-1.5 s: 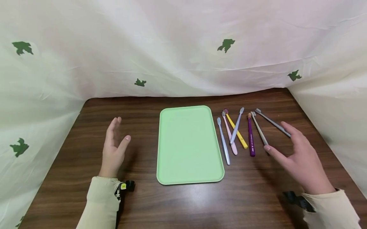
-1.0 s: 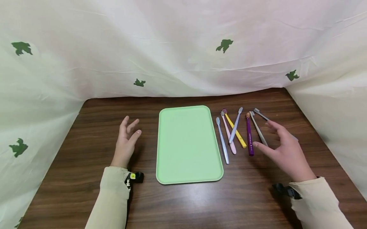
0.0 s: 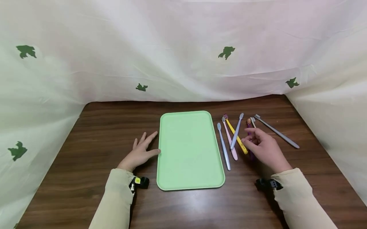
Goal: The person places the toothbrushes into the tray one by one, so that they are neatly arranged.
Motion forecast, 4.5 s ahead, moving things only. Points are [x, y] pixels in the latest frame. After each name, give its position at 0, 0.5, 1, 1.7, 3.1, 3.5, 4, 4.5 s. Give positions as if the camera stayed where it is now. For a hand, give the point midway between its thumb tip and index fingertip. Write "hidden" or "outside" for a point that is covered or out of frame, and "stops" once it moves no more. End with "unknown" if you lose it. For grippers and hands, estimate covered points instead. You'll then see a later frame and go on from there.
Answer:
right hand: [249, 135] [241, 131] [241, 132] [241, 136] [237, 140] [238, 140] stops

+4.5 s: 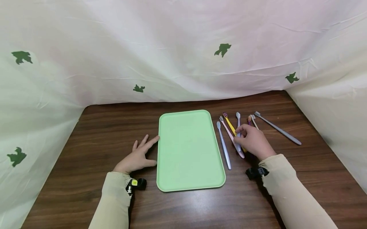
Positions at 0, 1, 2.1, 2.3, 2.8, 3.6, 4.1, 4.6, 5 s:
light blue toothbrush: [239, 133] [239, 130] [226, 131] [223, 132] [213, 135] [202, 136] [192, 138] [182, 138] [177, 139]
right hand: [239, 137] [240, 134] [228, 136] [225, 137] [215, 140] [204, 140] [194, 141] [184, 142] [178, 142]

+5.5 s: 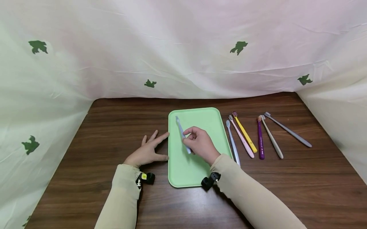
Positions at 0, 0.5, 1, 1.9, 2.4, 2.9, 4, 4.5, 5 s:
light blue toothbrush: [183, 135] [179, 137] [175, 139] stops
right hand: [185, 139] [180, 140] [176, 144] [174, 147] [177, 145] [188, 144] [209, 144] [217, 146] [230, 142]

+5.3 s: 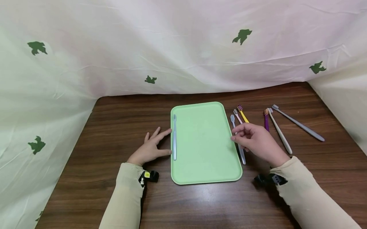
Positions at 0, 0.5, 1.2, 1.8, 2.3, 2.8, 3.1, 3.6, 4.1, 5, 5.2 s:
right hand: [236, 137] [243, 132] [260, 123] [273, 120] [286, 118] [300, 118] [309, 121] [315, 123] [310, 128] stops

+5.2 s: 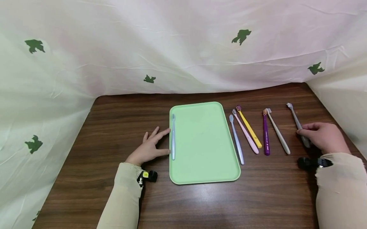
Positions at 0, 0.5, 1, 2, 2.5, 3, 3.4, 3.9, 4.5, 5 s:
gray toothbrush: [298, 125] [295, 121] [286, 120] [261, 123] [246, 127] [227, 130] [211, 131] [197, 136] [188, 136] [184, 137]
right hand: [308, 131] [301, 127] [292, 125] [266, 129] [251, 134] [231, 136] [215, 137] [200, 140] [192, 139] [188, 140]

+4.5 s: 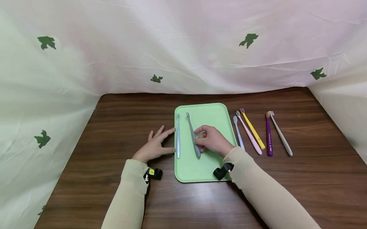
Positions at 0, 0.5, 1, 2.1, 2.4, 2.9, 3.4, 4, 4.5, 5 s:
gray toothbrush: [193, 135] [189, 136] [188, 136] [184, 136] stops
right hand: [197, 139] [193, 139] [191, 139] [187, 141] [186, 141] [191, 140] [197, 140] [205, 142] [215, 139] [229, 137]

